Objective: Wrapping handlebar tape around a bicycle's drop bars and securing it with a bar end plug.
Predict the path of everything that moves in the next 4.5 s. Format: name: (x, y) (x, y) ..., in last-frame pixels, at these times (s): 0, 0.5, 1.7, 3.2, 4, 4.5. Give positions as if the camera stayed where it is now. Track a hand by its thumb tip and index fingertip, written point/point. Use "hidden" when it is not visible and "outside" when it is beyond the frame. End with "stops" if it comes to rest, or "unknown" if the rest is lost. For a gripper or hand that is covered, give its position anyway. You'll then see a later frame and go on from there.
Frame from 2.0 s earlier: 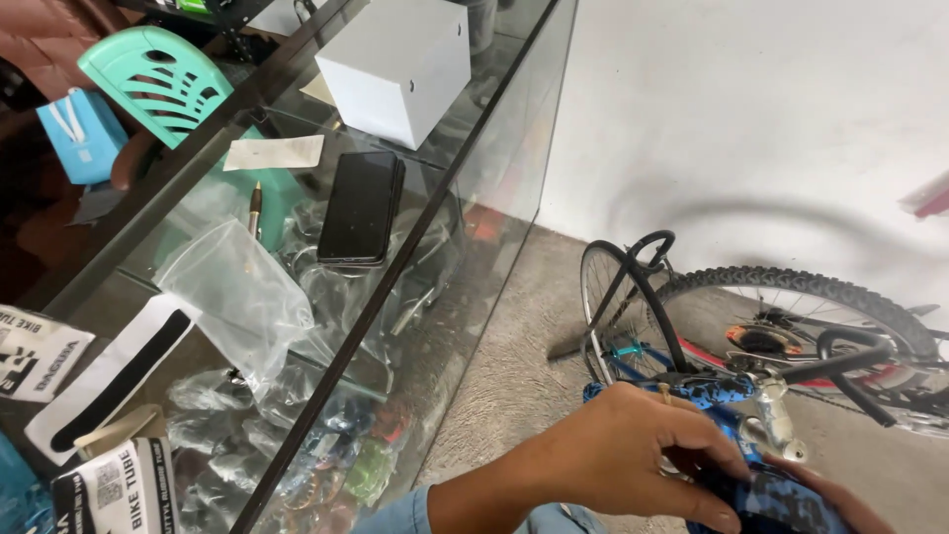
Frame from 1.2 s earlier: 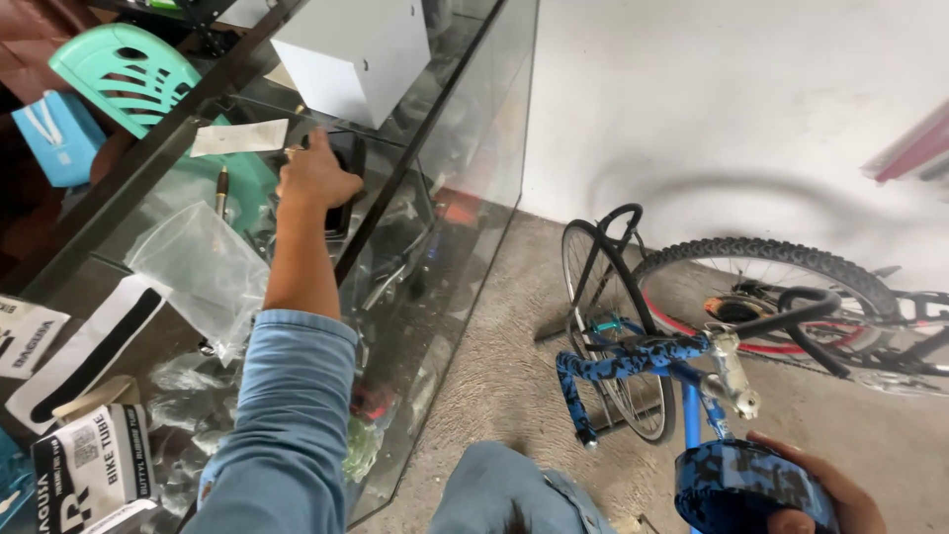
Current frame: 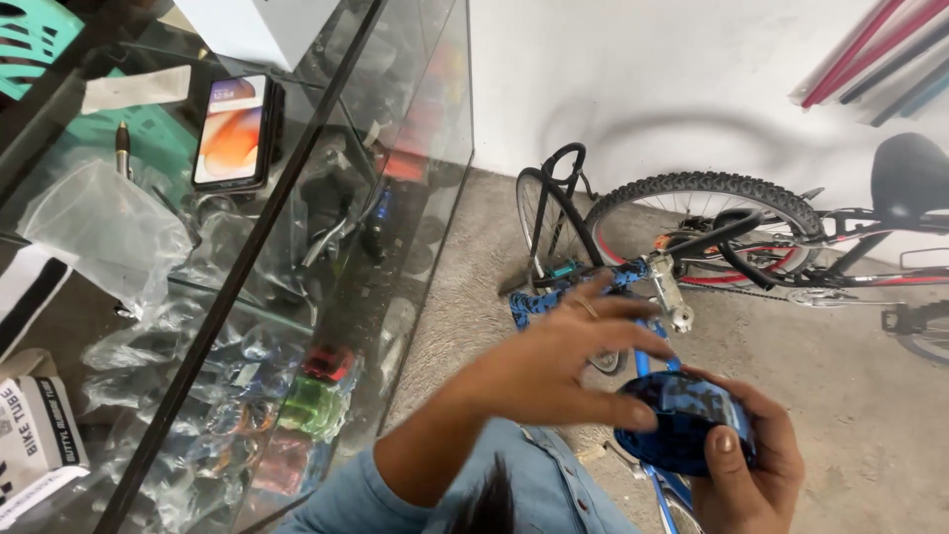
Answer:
blue camouflage handlebar tape roll: (685, 421) (681, 443) (697, 467) (715, 479) (716, 480) (702, 480)
piece of clear adhesive tape: (694, 398) (690, 418) (704, 436) hidden hidden hidden
left hand: (648, 422)/(672, 356) (681, 453)/(690, 387) (659, 457)/(682, 423) (682, 511)/(670, 456) (667, 497)/(666, 453) (628, 479)/(613, 438)
right hand: (720, 427)/(718, 386) (706, 446)/(703, 399) (691, 455)/(708, 422) (713, 516)/(745, 457) (684, 508)/(723, 449) (733, 533)/(768, 467)

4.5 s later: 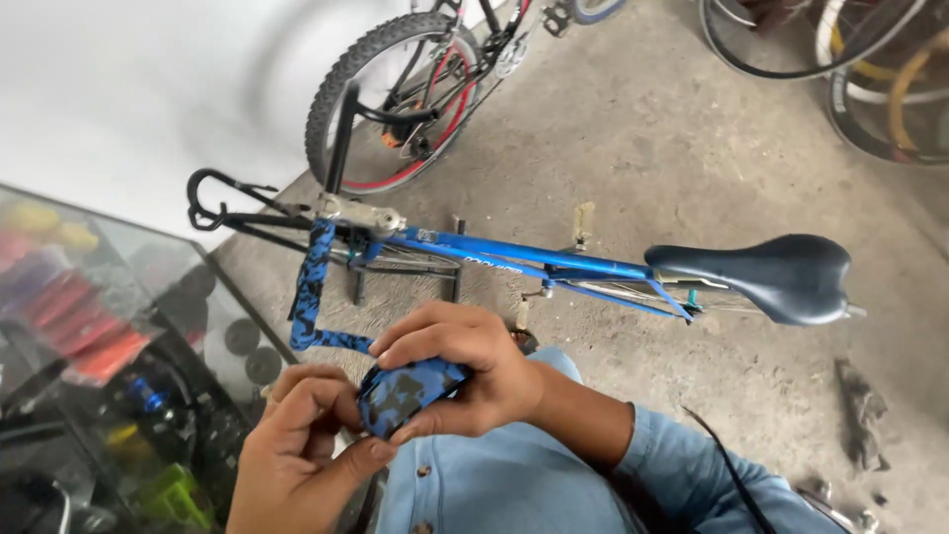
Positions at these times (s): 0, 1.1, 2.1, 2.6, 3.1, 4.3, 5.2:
blue camouflage handlebar tape roll: (408, 393) (410, 401) (414, 419) (394, 398) (382, 385) (371, 393) (372, 391)
left hand: (393, 439)/(359, 424) (395, 440)/(360, 451) (409, 473)/(366, 464) (378, 433)/(344, 445) (363, 417)/(336, 429) (332, 438)/(352, 473) (360, 436)/(335, 441)
right hand: (405, 446)/(385, 366) (405, 442)/(397, 372) (424, 463)/(404, 388) (396, 426)/(394, 371) (375, 413)/(381, 361) (385, 428)/(368, 369) (385, 436)/(364, 363)

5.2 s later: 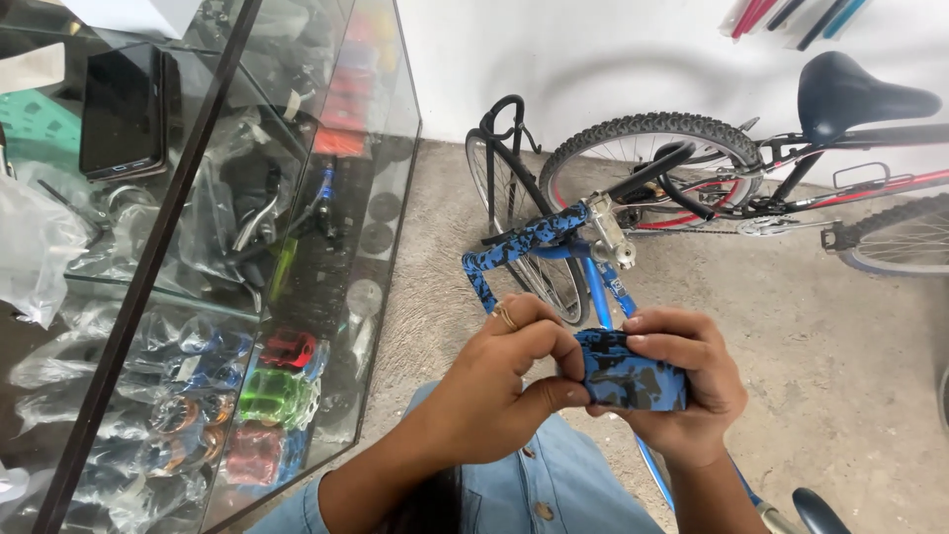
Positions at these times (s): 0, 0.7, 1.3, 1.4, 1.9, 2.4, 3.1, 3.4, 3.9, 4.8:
blue camouflage handlebar tape roll: (630, 371) (631, 355) (637, 350) (642, 348) (653, 337) (635, 329) (584, 343) (572, 336) (573, 340) (562, 342)
piece of clear adhesive tape: hidden hidden hidden hidden (664, 363) (636, 344) (562, 313) (565, 300) hidden hidden
left hand: (584, 388)/(572, 374) (587, 377)/(565, 359) (594, 351)/(572, 346) (597, 348)/(577, 345) (620, 346)/(609, 321) (608, 351)/(587, 329) (536, 338)/(560, 293) (537, 356)/(555, 275) (519, 359)/(570, 295) (518, 353)/(550, 304)
right hand: (598, 407)/(638, 347) (608, 368)/(649, 339) (612, 342)/(663, 337) (624, 339)/(667, 333) (656, 355)/(693, 328) (619, 344)/(645, 298) (554, 394)/(579, 295) (528, 380)/(584, 295) (538, 373)/(584, 296) (542, 380)/(564, 306)

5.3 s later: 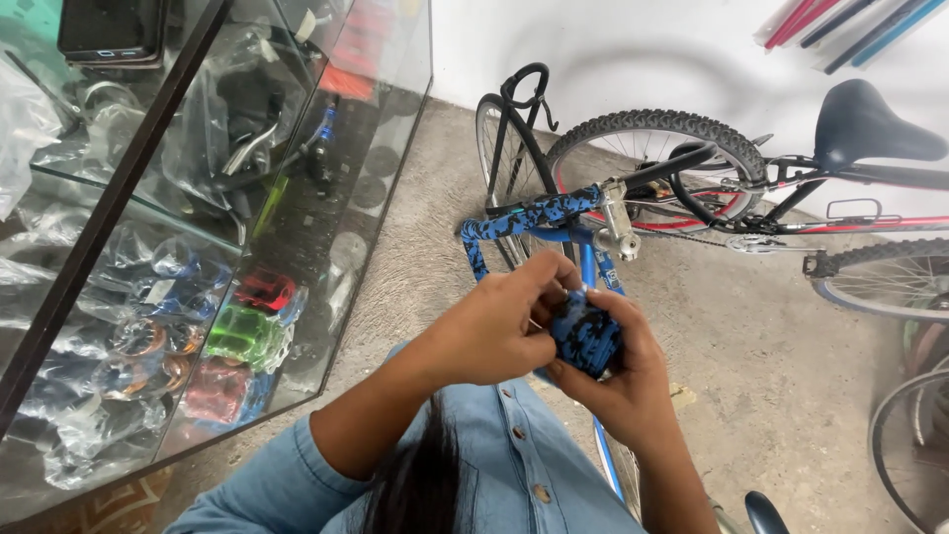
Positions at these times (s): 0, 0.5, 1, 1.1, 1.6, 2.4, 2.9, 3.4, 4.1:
blue camouflage handlebar tape roll: (584, 334) (588, 325) (587, 335) (586, 337) (579, 335) (693, 329) (760, 328) (684, 297) (629, 356)
piece of clear adhesive tape: hidden (588, 290) (581, 305) (581, 305) (578, 301) (573, 293) outside hidden hidden
left hand: (539, 341)/(574, 295) (543, 328)/(560, 284) (541, 338)/(556, 294) (544, 340)/(560, 298) (576, 320)/(574, 311) (529, 269)/(534, 281) outside unknown
right hand: (551, 370)/(589, 300) (550, 365)/(573, 307) (543, 371)/(571, 333) (545, 375)/(570, 338) (543, 373)/(575, 343) (740, 352)/(744, 301) (790, 311)/(752, 293) (717, 287)/(686, 281) (658, 351)/(608, 326)

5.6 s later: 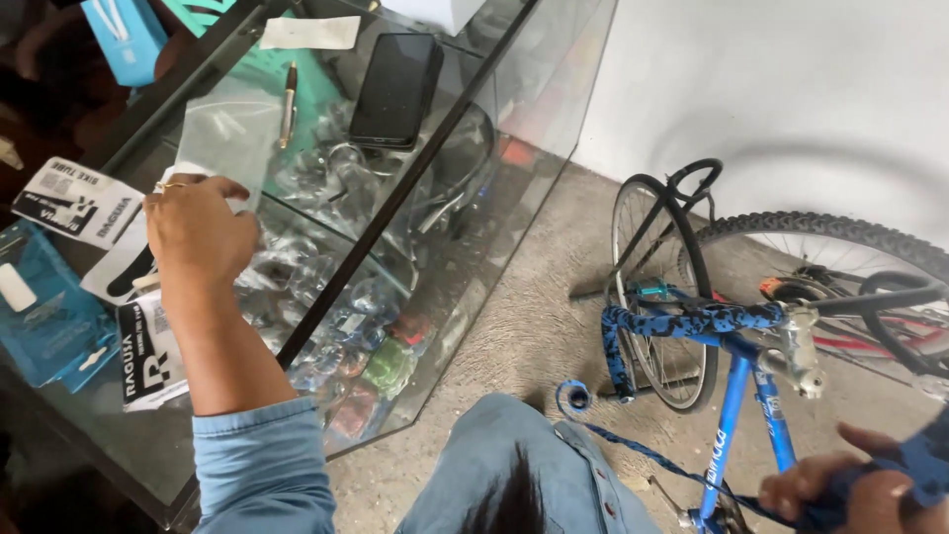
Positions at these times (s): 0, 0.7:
black finishing tape strip on white backing: (126, 264) (170, 201)
left hand: (238, 218)/(246, 197) (153, 208)/(149, 184)

